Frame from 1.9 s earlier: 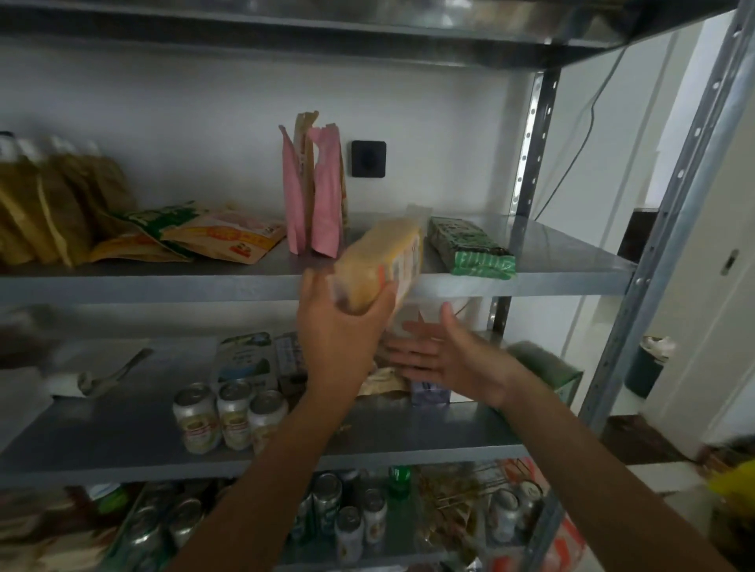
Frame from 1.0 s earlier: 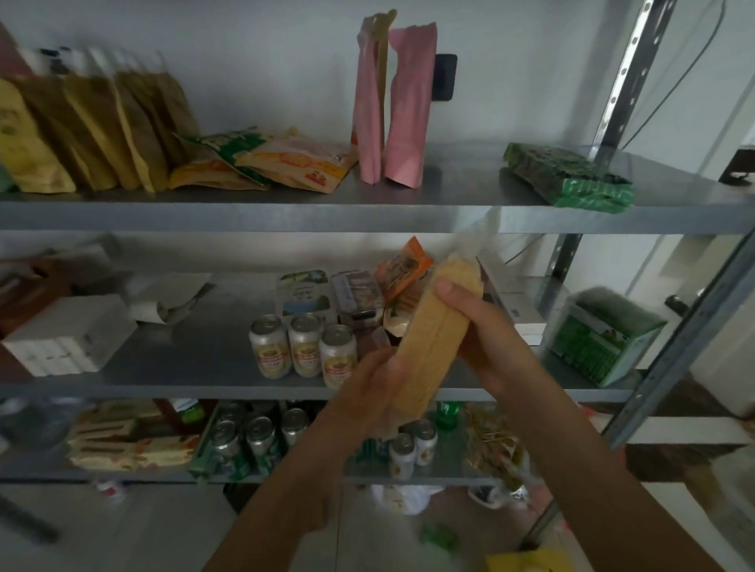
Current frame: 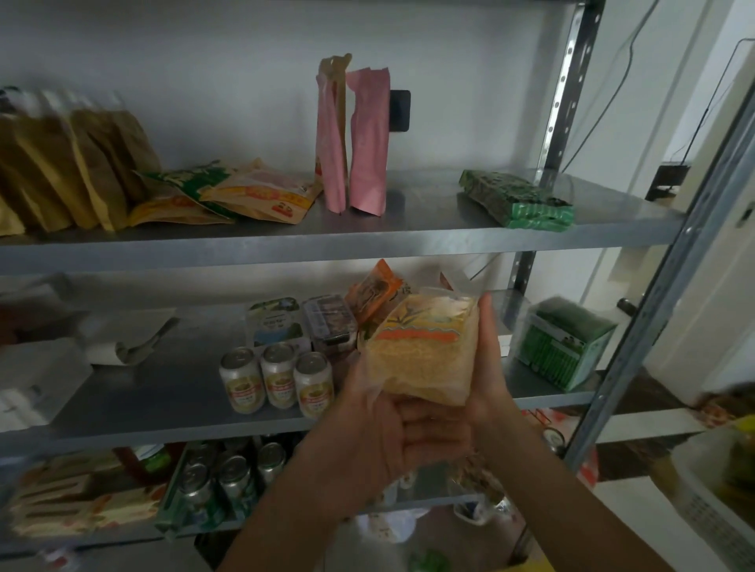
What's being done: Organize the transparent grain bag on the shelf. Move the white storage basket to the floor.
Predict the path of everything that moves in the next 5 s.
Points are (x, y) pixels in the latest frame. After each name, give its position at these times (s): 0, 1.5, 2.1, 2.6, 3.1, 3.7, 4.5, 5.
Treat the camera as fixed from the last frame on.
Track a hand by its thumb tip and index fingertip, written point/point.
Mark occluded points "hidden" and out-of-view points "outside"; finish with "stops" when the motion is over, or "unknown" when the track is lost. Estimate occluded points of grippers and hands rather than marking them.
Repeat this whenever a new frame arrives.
transparent bag of yellow grain: (425, 344) (431, 327) (498, 286) (464, 195) (453, 202) (467, 203) (450, 200) (450, 200)
left hand: (378, 346)/(455, 385) (392, 312)/(429, 336) (502, 267)/(499, 267) (468, 162)/(462, 178) (438, 180)/(424, 168) (456, 171)/(444, 170) (710, 432)/(689, 372) outside
right hand: (482, 295)/(410, 300) (460, 248)/(429, 276) (486, 239)/(488, 264) (504, 191)/(518, 183) (494, 185)/(496, 182) (537, 173)/(527, 181) outside outside

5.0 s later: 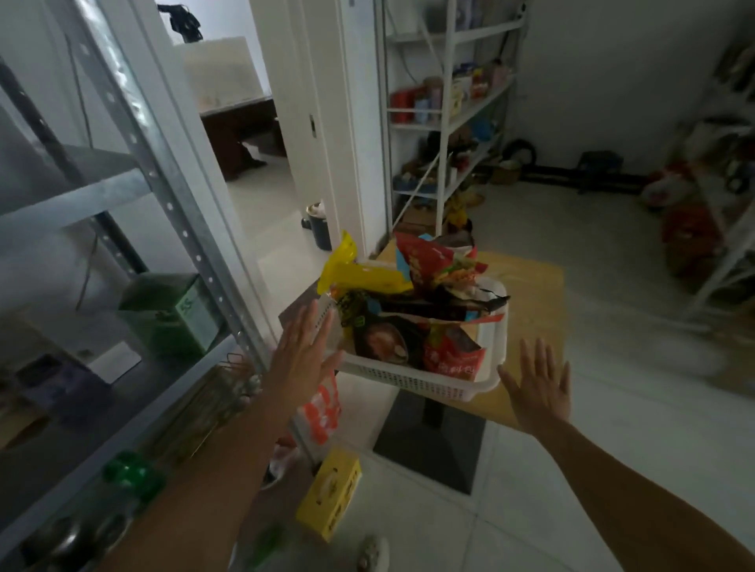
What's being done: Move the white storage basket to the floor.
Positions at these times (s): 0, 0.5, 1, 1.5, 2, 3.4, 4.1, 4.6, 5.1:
white storage basket of snack packets: (419, 336) (419, 336) (410, 329) (413, 331) (414, 331) outside hidden hidden hidden
left hand: (342, 348)/(327, 310) (327, 327)/(318, 302) (328, 334)/(321, 313) (328, 326)/(330, 314) (316, 337)/(331, 318) unknown
right hand: (500, 369)/(525, 338) (485, 350)/(500, 324) (484, 357)/(495, 321) (485, 366)/(495, 340) (499, 359)/(518, 338) outside unknown

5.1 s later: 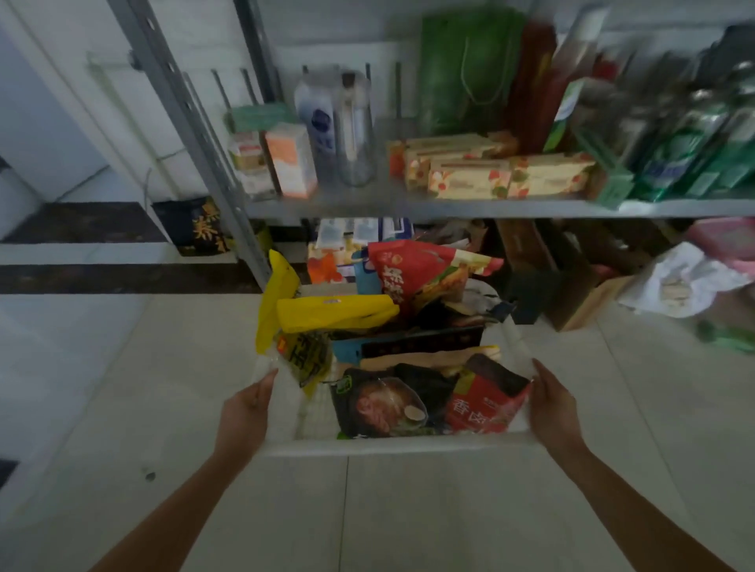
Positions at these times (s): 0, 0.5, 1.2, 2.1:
white storage basket of snack packets: (395, 368) (396, 410) (397, 421) (399, 349)
left hand: (269, 380)/(274, 372) (314, 419)/(316, 415) (334, 461)/(322, 436) (361, 408)/(351, 387)
right hand: (537, 377)/(535, 363) (490, 422)/(489, 410) (469, 473)/(477, 446) (443, 411)/(449, 394)

